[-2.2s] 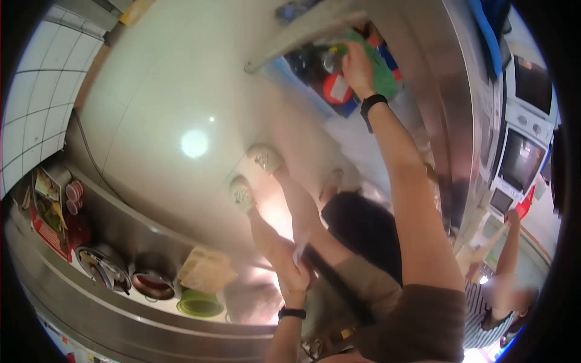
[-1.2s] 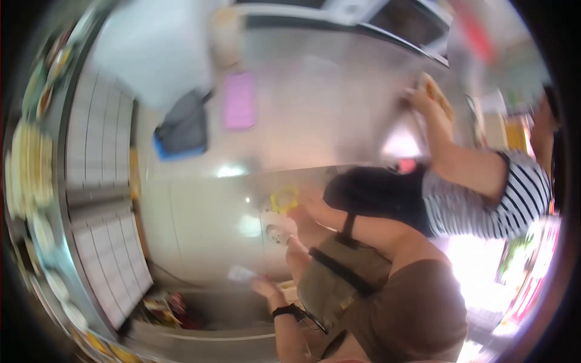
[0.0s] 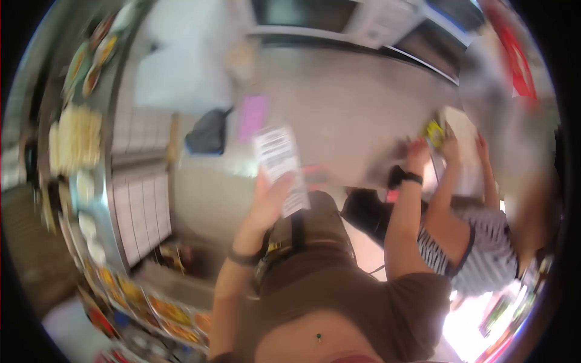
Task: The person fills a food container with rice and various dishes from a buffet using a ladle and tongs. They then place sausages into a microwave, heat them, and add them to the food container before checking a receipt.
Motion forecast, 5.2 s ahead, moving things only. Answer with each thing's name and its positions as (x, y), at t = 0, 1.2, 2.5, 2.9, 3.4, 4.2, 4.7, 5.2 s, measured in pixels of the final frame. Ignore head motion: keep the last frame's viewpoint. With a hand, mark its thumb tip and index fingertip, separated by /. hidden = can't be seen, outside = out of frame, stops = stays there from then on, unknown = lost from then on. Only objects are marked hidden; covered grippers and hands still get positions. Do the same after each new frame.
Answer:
white paper receipt: (281, 170) (190, 205) (210, 344) (208, 351) (147, 311) (92, 244) (102, 259) (92, 229)
red plastic basket: hidden outside outside (176, 349) (131, 287) (106, 222) (102, 224) (102, 224)
bunch of sausages: hidden hidden outside outside outside outside (109, 234) (102, 235)
left hand: (288, 176)/(286, 153) (197, 213)/(193, 190) (202, 340)/(199, 337) (201, 349)/(197, 343) (144, 306)/(145, 303) (95, 245)/(98, 246) (103, 257)/(106, 255) (99, 236)/(97, 237)
right hand: (423, 142)/(421, 138) (174, 163)/(171, 168) (168, 352)/(169, 345) (161, 343)/(165, 343) (118, 278)/(121, 273) (108, 221)/(106, 223) (111, 232)/(108, 237) (103, 236)/(101, 237)

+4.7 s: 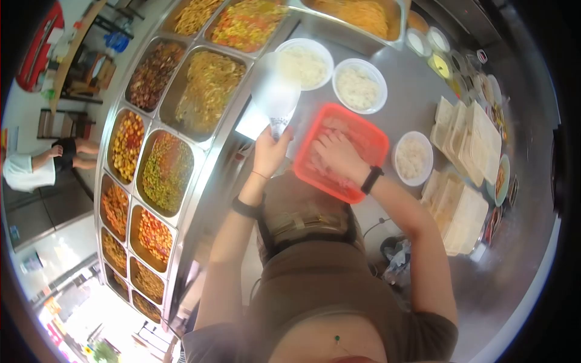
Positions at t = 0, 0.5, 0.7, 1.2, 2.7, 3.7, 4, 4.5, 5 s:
white paper receipt: (282, 111) (352, 119) (352, 128) (355, 116) outside outside outside (355, 362) (378, 348)
bunch of sausages: (323, 154) (332, 158) (354, 157) (372, 162) outside outside outside outside outside
clear plastic dish: hidden hidden hidden hidden hidden hidden outside (354, 355) (374, 345)
left hand: (289, 128)/(289, 134) (331, 127)/(331, 118) (329, 130)/(329, 124) (348, 145)/(349, 140) outside outside outside outside (375, 353)/(373, 352)
right hand: (325, 159)/(320, 145) (329, 162)/(329, 152) (353, 162)/(351, 152) (379, 163)/(372, 145) outside outside outside outside outside

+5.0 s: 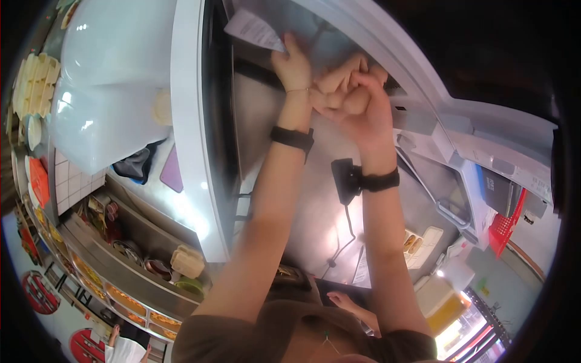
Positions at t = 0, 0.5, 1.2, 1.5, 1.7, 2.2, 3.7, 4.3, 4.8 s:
white paper receipt: (255, 31) (263, 50) (286, 118) (299, 147) (308, 213) (175, 253) (98, 228) (40, 201) (33, 189)
bunch of sausages: (346, 83) (322, 29) (329, 30) (332, 34) (333, 33) hidden hidden hidden hidden
white microwave door: (204, 127) (204, 127) (204, 127) (204, 127) (204, 127) (247, 139) (277, 78) stops
clear plastic dish: (313, 41) (302, 29) (317, 39) (317, 39) (317, 39) (317, 39) hidden hidden hidden
left hand: (286, 33)/(296, 40) (294, 65)/(303, 62) (301, 136)/(312, 134) (312, 160)/(319, 157) (303, 226)/(311, 220) (214, 237)/(220, 216) (99, 243)/(108, 237) (42, 207)/(46, 197) (32, 191)/(36, 184)
right hand: (357, 76)/(345, 69) outside (326, 11)/(330, 7) (327, 14)/(328, 10) (329, 19)/(330, 15) (354, 50)/(357, 35) (193, 218)/(193, 201) (30, 176)/(31, 175) (31, 149)/(33, 150)

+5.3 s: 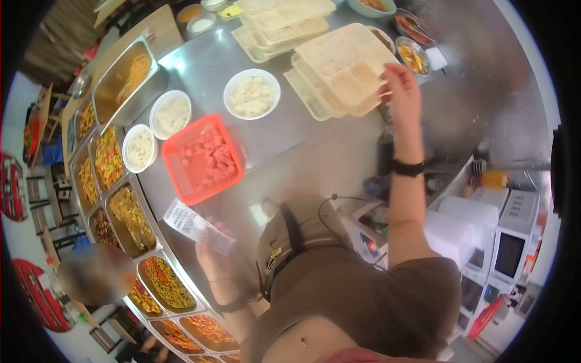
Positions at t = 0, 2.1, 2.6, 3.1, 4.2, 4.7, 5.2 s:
white paper receipt: (197, 227) (269, 172) (223, 309) (288, 331) (324, 356) outside outside
red plastic basket: (202, 160) (323, 2) (349, 135) hidden hidden hidden hidden
compartment food container with rice: (264, 307) (264, 307) (264, 307) (264, 307) (315, 362) outside outside
left hand: (207, 229)/(211, 218) (286, 164)/(284, 154) (231, 307)/(222, 296) (285, 331)/(282, 326) (329, 357)/(323, 353) outside outside
right hand: (380, 76)/(376, 70) (347, 10)/(342, 15) (317, 180)/(282, 195) (268, 304)/(269, 301) outside outside outside

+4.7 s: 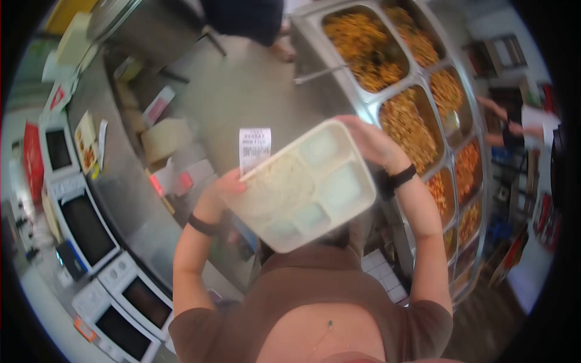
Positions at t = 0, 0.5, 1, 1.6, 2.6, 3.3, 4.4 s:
white paper receipt: (255, 150) (190, 86) (224, 50) (247, 59) (249, 24) outside (460, 242)
compartment food container with rice: (300, 186) (217, 81) (274, 66) (305, 80) (300, 40) (376, 26) (456, 261)
long metal ladle: (325, 72) (366, 86) (414, 109) (404, 84) (405, 114) (400, 99) (435, 310)
left hand: (245, 189)/(274, 163) (184, 115)/(218, 85) (212, 75)/(248, 69) (235, 76)/(259, 75) (246, 31)/(266, 35) (335, 0)/(354, 11) (460, 246)/(458, 246)
right hand: (351, 123)/(335, 122) (324, 73)/(313, 73) (420, 140)/(422, 129) (416, 123)/(415, 112) (425, 153)/(417, 144) (409, 182)/(409, 167) (414, 330)/(416, 323)

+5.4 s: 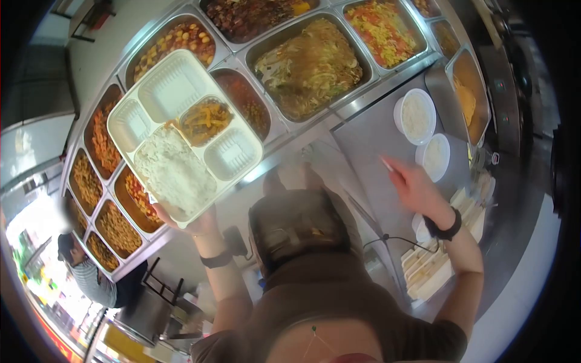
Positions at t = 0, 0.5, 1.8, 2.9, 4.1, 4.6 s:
white paper receipt: (152, 197) (185, 211) (184, 136) (148, 181) (136, 286) hidden
compartment food container with rice: (184, 136) (213, 153) (216, 79) (149, 154) (130, 258) (107, 256)
long metal ladle: (347, 125) (356, 121) (358, 98) (369, 157) (91, 197) (87, 213)
left hand: (153, 206)/(159, 169) (189, 216)/(192, 181) (190, 134)/(201, 99) (153, 192)/(159, 151) (138, 289)/(133, 270) (113, 281)/(111, 269)
right hand: (390, 176)/(381, 152) (410, 145)/(395, 136) (438, 186)/(431, 170) (381, 190)/(382, 169) (123, 216)/(119, 204) (91, 217)/(89, 210)

